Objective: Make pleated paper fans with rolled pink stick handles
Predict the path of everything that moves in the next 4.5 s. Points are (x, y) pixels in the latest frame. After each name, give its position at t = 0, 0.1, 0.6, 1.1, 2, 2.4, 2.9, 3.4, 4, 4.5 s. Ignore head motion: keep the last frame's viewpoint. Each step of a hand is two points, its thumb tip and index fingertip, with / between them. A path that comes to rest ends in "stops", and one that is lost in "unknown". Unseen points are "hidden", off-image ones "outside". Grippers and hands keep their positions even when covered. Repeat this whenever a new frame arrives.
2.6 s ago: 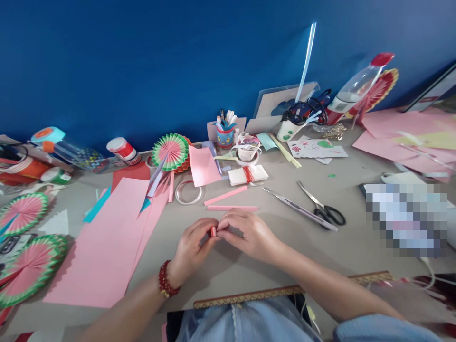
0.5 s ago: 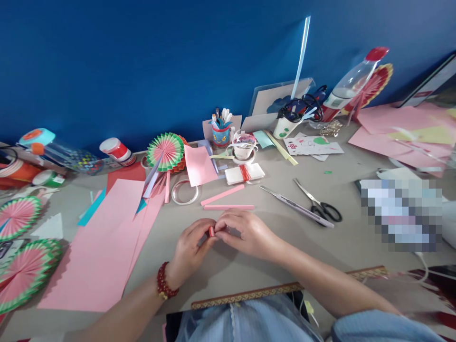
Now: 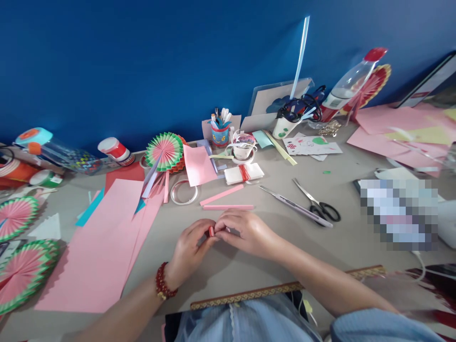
folded pink pleated paper fan: (212, 231) (212, 231) (213, 231) (213, 231) (213, 231) (215, 231) (211, 230) (200, 219) (223, 257) (212, 236)
white tape backing strip: hidden hidden hidden hidden hidden hidden (217, 229) (245, 192) stops
left hand: (216, 235)/(217, 233) (216, 234)/(216, 234) (216, 234)/(217, 235) (218, 234)/(217, 234) (212, 233)/(217, 230) (212, 232)/(219, 226) (215, 234)/(217, 226) (192, 218)/(199, 214) (221, 263)/(227, 253) (206, 236)/(213, 232)
right hand: (218, 232)/(217, 237) (218, 232)/(217, 237) (220, 232)/(219, 238) (219, 232)/(218, 236) (222, 232)/(219, 236) (223, 232)/(221, 238) (227, 230)/(227, 234) (257, 193)/(257, 196) (258, 183)/(253, 188) (226, 208)/(227, 210)

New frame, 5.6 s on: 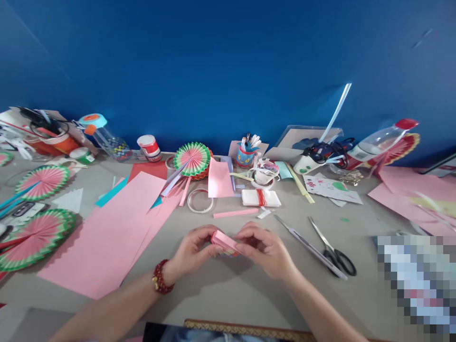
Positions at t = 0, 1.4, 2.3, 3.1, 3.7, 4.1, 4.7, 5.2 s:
folded pink pleated paper fan: (224, 244) (222, 243) (221, 243) (219, 241) (219, 242) (220, 243) (223, 236) (208, 239)
rolled pink paper stick: (232, 243) (228, 244) (227, 244) (225, 245) (225, 247) (227, 248) (232, 245) (211, 267)
left hand: (222, 246)/(223, 243) (223, 245)/(224, 240) (224, 246)/(224, 241) (220, 240)/(224, 240) (216, 237)/(224, 231) (216, 239)/(223, 231) (218, 235)/(225, 223) (207, 222)/(218, 230)
right hand: (237, 245)/(233, 243) (235, 246)/(226, 241) (233, 246)/(225, 243) (228, 247)/(226, 236) (227, 250)/(223, 229) (220, 256)/(225, 236) (227, 242)/(234, 245) (218, 267)/(213, 253)

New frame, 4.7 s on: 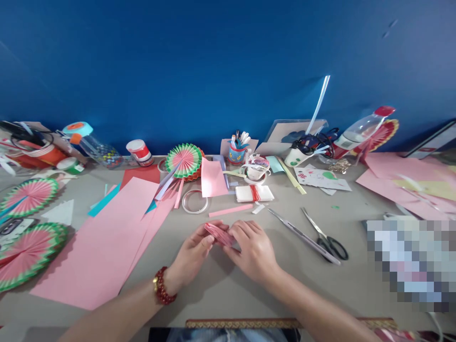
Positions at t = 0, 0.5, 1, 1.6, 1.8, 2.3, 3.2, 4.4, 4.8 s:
folded pink pleated paper fan: (218, 234) (203, 239) (213, 252) (213, 252) (214, 255) stops
rolled pink paper stick: (227, 242) (207, 265) (210, 277) (207, 279) (207, 281) (205, 282) (203, 281) (207, 280) (208, 281)
left hand: (212, 234)/(219, 221) (201, 222)/(212, 229) (211, 231)/(227, 239) (213, 231)/(223, 248) (216, 233)/(223, 255) (216, 235)/(225, 255) (216, 233)/(224, 252) (215, 241)/(222, 257) (216, 243)/(222, 257)
right hand: (222, 240)/(230, 241) (214, 265)/(209, 252) (224, 246)/(218, 245) (224, 245)/(217, 244) (225, 244)/(217, 244) (222, 245)/(220, 248) (223, 245)/(220, 250) (223, 245)/(223, 247) (222, 245)/(222, 246)

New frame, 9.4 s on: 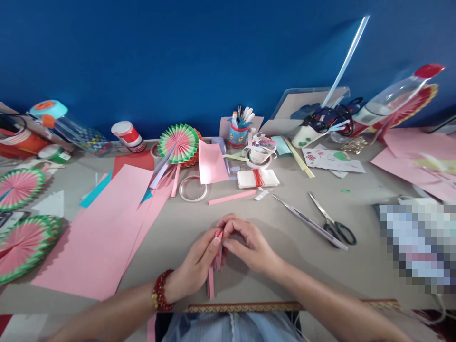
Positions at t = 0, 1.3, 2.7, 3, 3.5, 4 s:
folded pink pleated paper fan: (218, 249) (219, 251) (218, 247) (219, 248) (215, 243) (207, 233)
rolled pink paper stick: (211, 275) (212, 277) (213, 273) (213, 274) (212, 270) (204, 265)
white tape backing strip: hidden hidden hidden hidden (222, 239) (245, 233)
left hand: (220, 238)/(225, 249) (222, 240)/(228, 250) (217, 241)/(227, 242) (217, 244)/(227, 243) (211, 230)/(223, 234) (205, 213)/(215, 221)
right hand: (224, 240)/(228, 245) (227, 243)/(228, 247) (227, 239)/(226, 244) (227, 239)/(226, 244) (228, 239)/(228, 244) (245, 232)/(246, 238)

